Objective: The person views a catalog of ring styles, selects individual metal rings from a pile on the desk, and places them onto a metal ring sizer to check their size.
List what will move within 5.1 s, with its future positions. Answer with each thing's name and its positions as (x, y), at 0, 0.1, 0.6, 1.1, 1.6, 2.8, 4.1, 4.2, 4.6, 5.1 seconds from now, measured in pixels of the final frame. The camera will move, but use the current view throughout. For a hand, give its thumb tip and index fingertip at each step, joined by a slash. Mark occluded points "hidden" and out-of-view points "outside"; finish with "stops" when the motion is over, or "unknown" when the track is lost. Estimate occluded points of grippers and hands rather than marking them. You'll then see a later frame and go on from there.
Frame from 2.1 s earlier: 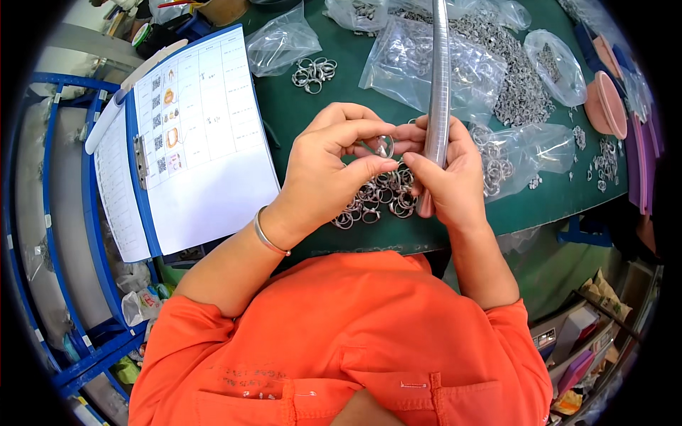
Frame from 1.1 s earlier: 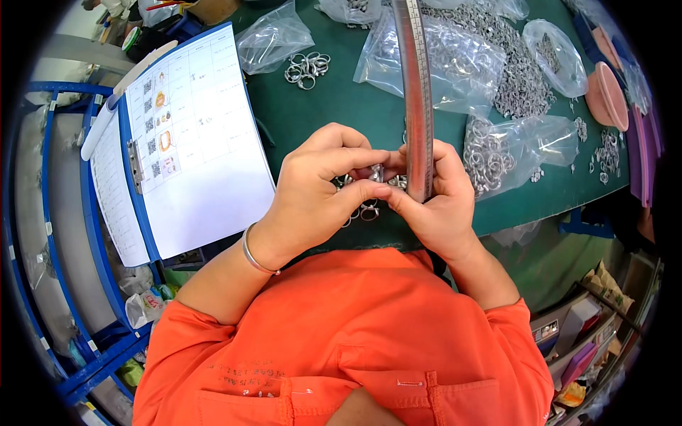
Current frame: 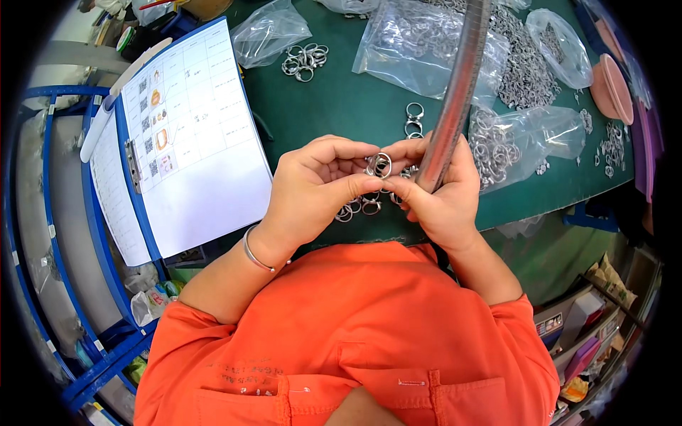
metal ring sizer stick: (461, 91) (462, 90) (460, 91) (450, 115) (448, 124) (517, 50) (376, 179) (374, 180) (422, 174) (470, 164)
silver ring: (380, 165) (380, 164) (391, 172) (382, 164) (385, 165) hidden (405, 202) (404, 202) (333, 66) hidden
left hand: (373, 180)/(373, 149) (374, 180)/(374, 150) (367, 166)/(375, 172) (359, 155)/(370, 168) (348, 149)/(355, 156) (397, 130)/(404, 119) (392, 213)/(398, 158) (394, 217)/(404, 173) (343, 80)/(337, 64) (403, 109)/(401, 98)
right hand: (388, 176)/(414, 142) (389, 176)/(415, 142) (378, 185)/(407, 157) (393, 170)/(415, 153) (405, 160)/(418, 148) (486, 54)/(483, 43) (426, 231)/(430, 217) (425, 230)/(430, 216) (438, 241)/(438, 225) (461, 221)/(466, 210)

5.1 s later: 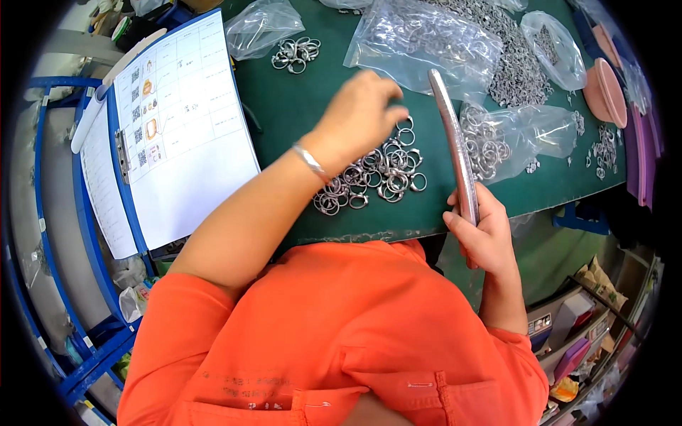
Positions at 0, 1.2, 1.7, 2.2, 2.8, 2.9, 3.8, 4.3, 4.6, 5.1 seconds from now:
metal ring sizer stick: (459, 160) (399, 172) (365, 184) (369, 184) (415, 173) (413, 173) (360, 183) (364, 179) (348, 180) (350, 170)
silver ring: (405, 136) (366, 122) (388, 199) (389, 198) (331, 107) (332, 107) (379, 194) (370, 182) (373, 192) (375, 181)
left hand: (393, 104)/(391, 93) (357, 129)/(369, 112) (386, 224)/(397, 186) (391, 224)/(398, 187) (303, 97)/(340, 99) (301, 97)/(341, 98) (372, 214)/(379, 178) (368, 206)/(377, 173) (367, 214)/(377, 178) (371, 204)/(382, 166)
right hand: (450, 217)/(454, 206) (427, 232)/(428, 215) (417, 233)/(414, 216) (415, 237)/(411, 222) (435, 243)/(432, 226) (433, 241)/(430, 224) (413, 235)/(403, 216) (413, 240)/(396, 224) (412, 221)/(404, 205) (409, 213)/(405, 198)

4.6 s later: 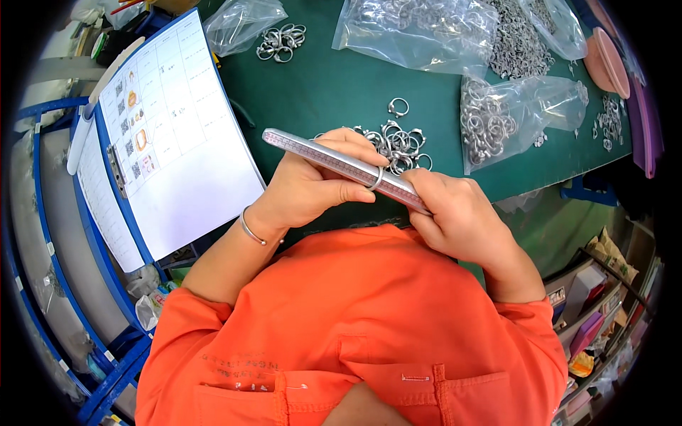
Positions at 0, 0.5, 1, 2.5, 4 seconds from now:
metal ring sizer stick: (350, 168) (351, 157) (365, 165) (437, 151) (377, 155)
silver ring: (399, 106) (399, 106) (399, 106) (352, 95) (413, 180)
left hand: (373, 203)/(380, 164) (376, 193)/(384, 151) (392, 205)/(394, 167) (345, 89)/(358, 87) (407, 198)/(411, 163)
right hand: (420, 206)/(411, 190) (417, 197)/(411, 183) (418, 213)/(411, 198) (454, 209)/(449, 190) (427, 219)/(421, 206)

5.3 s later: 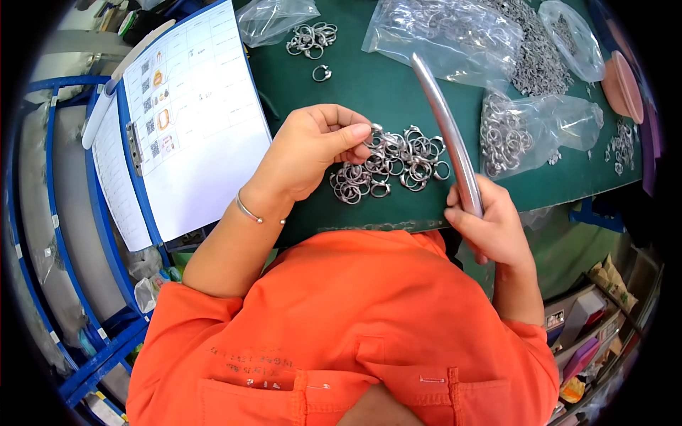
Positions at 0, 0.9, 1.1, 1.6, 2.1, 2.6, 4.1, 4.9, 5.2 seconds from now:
metal ring sizer stick: (455, 144) (461, 104) (463, 98) (446, 105) (473, 104) (466, 92) (348, 175) (449, 97) (403, 130)
silver ring: (374, 130) (393, 150) (395, 150) (395, 151) (398, 151) (401, 155) (387, 154) (391, 170) (383, 198)
left hand: (364, 125)/(367, 127) (373, 140)/(385, 130) (380, 145)/(389, 135) (387, 154)/(386, 145) (385, 158)/(388, 142) (390, 163)/(388, 150) (378, 153)/(387, 144) (379, 173)/(378, 164) (376, 204)/(370, 194)
right hand: (452, 213)/(454, 201) (415, 154)/(423, 138) (414, 153)/(425, 140) (405, 152)/(416, 142) (418, 152)/(438, 144) (416, 157)/(430, 141) (413, 174)/(419, 168) (406, 176)/(419, 163) (398, 210)/(403, 193)

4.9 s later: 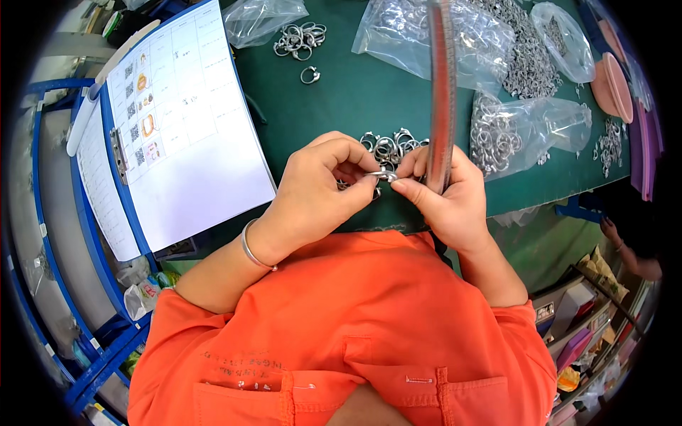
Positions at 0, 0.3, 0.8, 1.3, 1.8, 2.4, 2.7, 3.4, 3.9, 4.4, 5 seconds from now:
metal ring sizer stick: (442, 101) (395, 134) (473, 156) (476, 130) (455, 118) (440, 99) (420, 116) (350, 157) (388, 148) (457, 161) (440, 138)
silver ring: (383, 175) (375, 204) (391, 262) (391, 247) (382, 173) (357, 134) (326, 105) (392, 184) hidden hidden (309, 77)
left hand: (370, 179)/(370, 169) (368, 209)/(362, 200) (396, 277)/(373, 260) (393, 259)/(367, 247) (376, 180)/(376, 169) (342, 133)/(357, 131) (308, 106)/(323, 103) (378, 194)/(377, 143) (383, 156)/(383, 129) (332, 106)/(321, 98) (334, 145)/(339, 136)
right hand: (399, 181)/(412, 168) (390, 216)/(395, 198) (404, 264)/(413, 249) (408, 241)/(422, 229) (401, 186)/(409, 165) (419, 145)/(426, 138) (417, 166)/(420, 141) (405, 205)/(411, 192) (422, 218)/(422, 209) (453, 206)/(455, 203) (430, 195)/(433, 184)

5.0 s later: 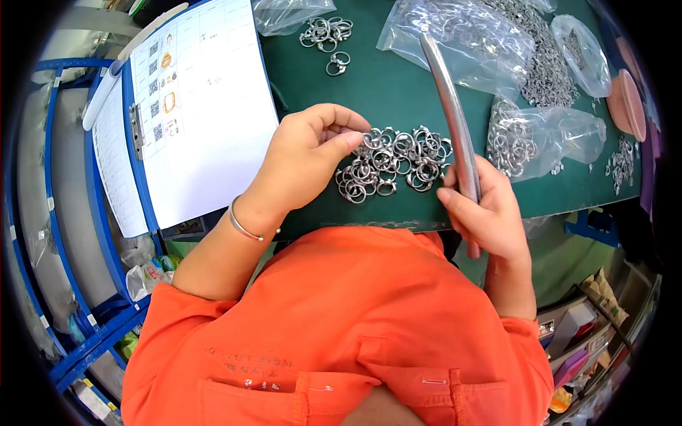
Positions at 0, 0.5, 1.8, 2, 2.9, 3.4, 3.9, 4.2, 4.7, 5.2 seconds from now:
metal ring sizer stick: (459, 138) (446, 111) (434, 99) (414, 102) (467, 116) (451, 123) (403, 172) (397, 169) (366, 171) (399, 135)
silver ring: hidden (381, 153) (385, 167) (385, 176) (369, 172) (357, 138) (348, 112) (344, 110) (404, 198) hidden
left hand: (354, 136)/(360, 128) (369, 140)/(378, 136) (371, 152)/(376, 135) (378, 160)/(383, 138) (366, 177)/(361, 155) (355, 130)/(368, 130) (335, 107)/(361, 94) (327, 110)/(349, 96) (398, 218)/(406, 179) (410, 155)/(408, 127)
right hand: (446, 194)/(449, 183) (406, 160)/(417, 140) (409, 172)/(418, 150) (406, 176)/(416, 156) (432, 151)/(443, 146) (425, 176)/(438, 171) (425, 228)/(429, 213) (425, 225)/(430, 214) (411, 223)/(417, 210) (430, 207)/(446, 201)

